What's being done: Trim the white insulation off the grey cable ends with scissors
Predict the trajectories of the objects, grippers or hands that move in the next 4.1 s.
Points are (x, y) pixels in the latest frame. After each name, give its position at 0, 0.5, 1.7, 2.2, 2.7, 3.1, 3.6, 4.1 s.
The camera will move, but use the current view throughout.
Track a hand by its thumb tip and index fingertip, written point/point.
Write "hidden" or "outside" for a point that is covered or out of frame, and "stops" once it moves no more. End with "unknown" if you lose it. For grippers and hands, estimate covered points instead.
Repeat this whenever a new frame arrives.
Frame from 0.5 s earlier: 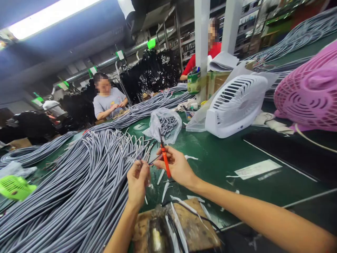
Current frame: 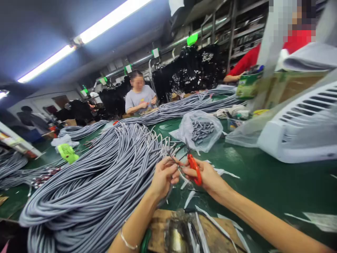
red-handled scissors: (193, 165) (201, 161) hidden (196, 168) (193, 176) (192, 177) (195, 169) (191, 171)
grey cable with exposed coloured wires: (175, 162) (184, 167) (179, 176) (169, 160) (168, 162) (172, 172) (174, 166) (175, 161)
left hand: (180, 165)/(177, 163) (188, 173)/(188, 170) (184, 178)/(189, 176) (172, 162)/(174, 160) (169, 165)/(169, 172) (172, 167)/(178, 176) (174, 164)/(178, 164) (179, 163)/(178, 164)
right hand: (180, 167)/(187, 164) (185, 163)/(193, 160) unknown

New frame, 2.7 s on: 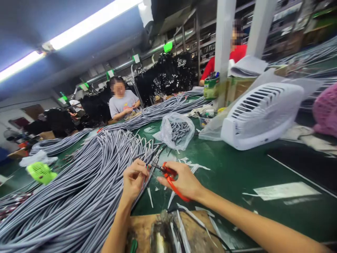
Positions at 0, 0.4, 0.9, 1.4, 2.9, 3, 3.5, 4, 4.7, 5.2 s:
red-handled scissors: (170, 177) (171, 177) (175, 170) (170, 172) (175, 183) (175, 181) (186, 166) (195, 159) stops
grey cable with exposed coloured wires: (146, 168) (151, 177) (153, 170) (153, 165) hidden hidden hidden hidden hidden hidden
left hand: (146, 170)/(148, 177) (151, 172)/(156, 180) (152, 169)/(156, 168) (156, 167)/(157, 168) outside outside (132, 194)/(133, 194) (142, 165)/(141, 160) (169, 165)/(174, 166) (171, 166)/(173, 160)
right hand: (156, 176)/(168, 178) (161, 177)/(167, 177) (165, 165)/(173, 175) (170, 167)/(173, 173) (169, 176)/(172, 177) (169, 175)/(173, 176) (183, 163)/(181, 162) (182, 188)/(174, 187) (171, 151)/(173, 156) (172, 150)/(174, 158)

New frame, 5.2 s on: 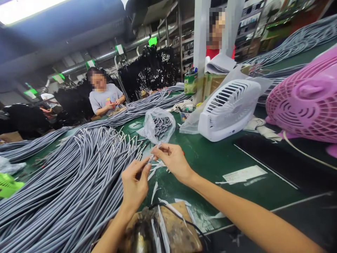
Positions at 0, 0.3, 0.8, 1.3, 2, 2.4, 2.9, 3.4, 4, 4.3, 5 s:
short grey cable sheath piece: (151, 157) (145, 151) (145, 154) (146, 156) (145, 156) (145, 156) (144, 158) (144, 158) (141, 156) (142, 154) (146, 158)
left hand: (149, 164)/(152, 157) (143, 161)/(145, 155) (143, 162)/(144, 155) (144, 162)/(145, 156) (141, 164)/(143, 157) (142, 164)/(145, 158) (139, 166)/(141, 159) (139, 166)/(143, 159) (142, 163)/(144, 162) (139, 161)/(140, 159) (142, 165)/(144, 161)
right hand: (148, 149)/(152, 156) (148, 152)/(150, 151) (148, 155)/(150, 163) (147, 157)/(148, 168) (148, 158)/(152, 170) (146, 158)/(147, 170) (147, 162)/(146, 170) (148, 161)/(149, 170) (140, 192)/(139, 196) (149, 158)/(149, 168) (147, 158)/(152, 171)

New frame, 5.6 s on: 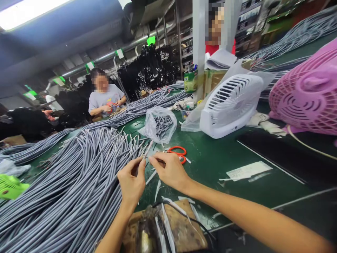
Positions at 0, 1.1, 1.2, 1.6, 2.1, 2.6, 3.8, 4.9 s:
left hand: (144, 161)/(145, 158) (140, 160)/(144, 158) (142, 161)/(145, 159) (144, 162)/(147, 159) (143, 163)/(146, 160) (138, 157)/(142, 158) (141, 158)/(142, 163) (143, 160)/(140, 167)
right hand: (149, 156)/(154, 169) (148, 159)/(149, 166) (149, 157)/(151, 165) (149, 157)/(152, 167) (147, 156)/(148, 167) (147, 159)/(148, 166) (148, 156)/(150, 164) (146, 158)/(151, 169)

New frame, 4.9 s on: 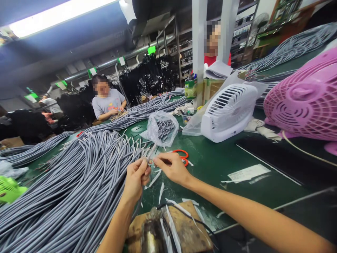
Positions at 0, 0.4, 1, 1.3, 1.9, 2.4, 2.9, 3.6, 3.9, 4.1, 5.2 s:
short grey cable sheath piece: (150, 159) (153, 157) (155, 194) (150, 158) (150, 156) (152, 155) (146, 153) (155, 160) (152, 160) (154, 160) (152, 157)
left hand: (151, 159)/(147, 167) (155, 160)/(152, 163) unknown
right hand: (153, 159)/(158, 169) (154, 157)/(156, 169) (148, 191)/(153, 190) (148, 162)/(149, 156) (153, 160)/(155, 166) (150, 158)/(153, 160) (154, 155)/(158, 160) (155, 148)/(156, 160) (154, 150)/(161, 163) (154, 150)/(162, 162) (152, 154)/(152, 156)

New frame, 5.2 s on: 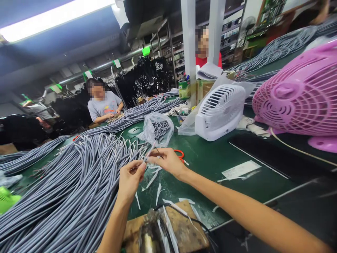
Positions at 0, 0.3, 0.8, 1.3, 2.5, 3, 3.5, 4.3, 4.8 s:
short grey cable sheath piece: (147, 158) (149, 158) (150, 159) (149, 160) (153, 159) (150, 157) (148, 158) (146, 165) (148, 164)
left hand: (150, 163)/(147, 165) (150, 163)/(149, 171) (151, 164)/(147, 169) (147, 161)/(150, 174) (159, 166)/(155, 169) (151, 163)/(147, 163) (148, 163)/(150, 168) (142, 158)/(141, 165) (150, 170)/(149, 165)
right hand: (147, 156)/(147, 158) (151, 155)/(150, 159) (149, 153)/(150, 155) (146, 157)/(153, 162) (150, 157)/(159, 167) (151, 157)/(151, 165) (157, 144)/(154, 150) (151, 151)/(151, 156) (148, 154)/(153, 152)

